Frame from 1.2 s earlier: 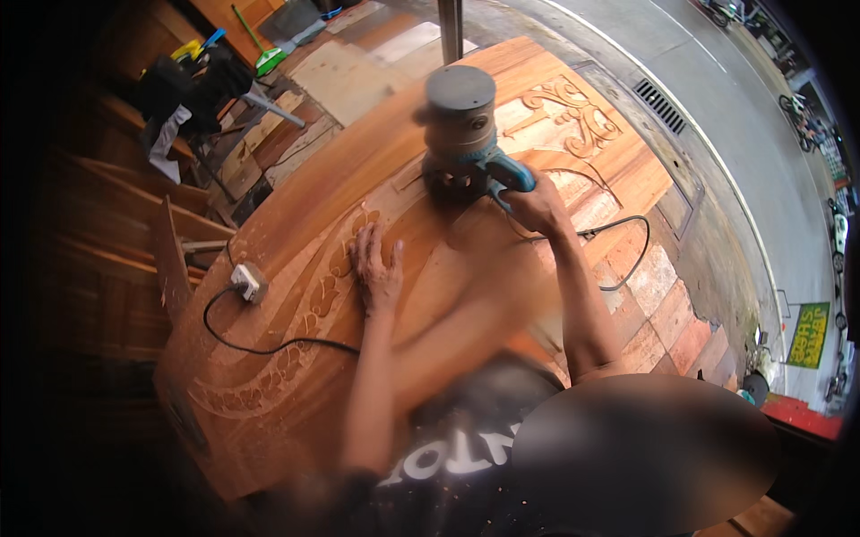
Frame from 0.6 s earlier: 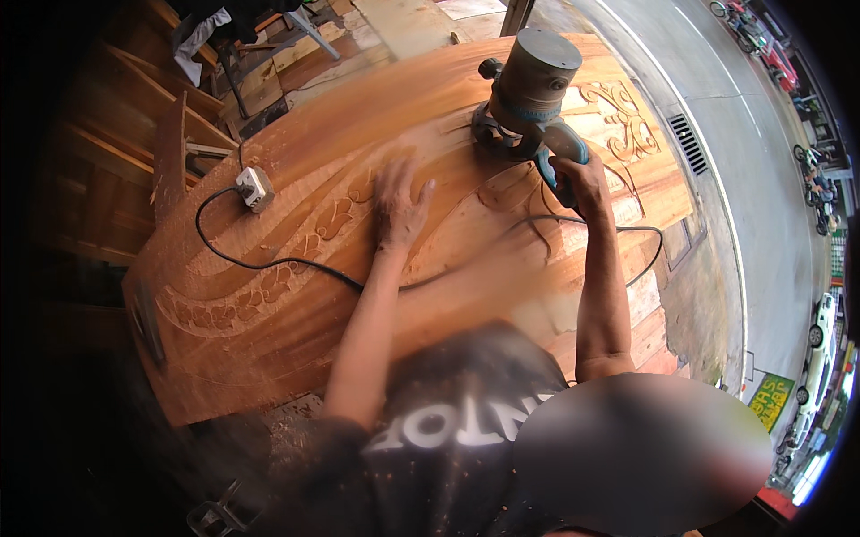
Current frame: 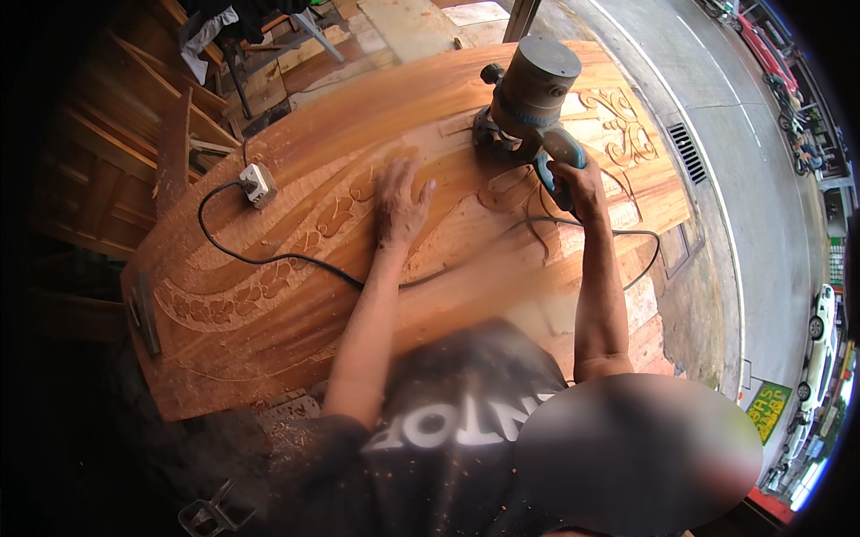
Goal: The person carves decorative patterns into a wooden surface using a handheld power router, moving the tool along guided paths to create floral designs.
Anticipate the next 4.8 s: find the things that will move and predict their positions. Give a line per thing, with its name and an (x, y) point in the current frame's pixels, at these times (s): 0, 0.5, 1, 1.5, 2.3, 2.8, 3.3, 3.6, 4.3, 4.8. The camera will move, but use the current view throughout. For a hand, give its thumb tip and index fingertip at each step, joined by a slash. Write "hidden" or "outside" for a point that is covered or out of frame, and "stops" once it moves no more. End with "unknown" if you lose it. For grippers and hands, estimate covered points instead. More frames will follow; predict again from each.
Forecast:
grey and teal power router: (531, 106) (530, 106) (529, 106) (528, 107) (539, 116) (544, 121) (537, 117) (531, 116) (527, 108) (527, 108)
right hand: (553, 164)/(552, 151) (552, 165)/(553, 156) (552, 165)/(553, 154) (552, 169)/(550, 154) (573, 186)/(575, 166) (575, 197)/(584, 177) (570, 181)/(590, 165) (578, 173)/(597, 157) (520, 368)/(536, 344) (433, 352)/(439, 321)

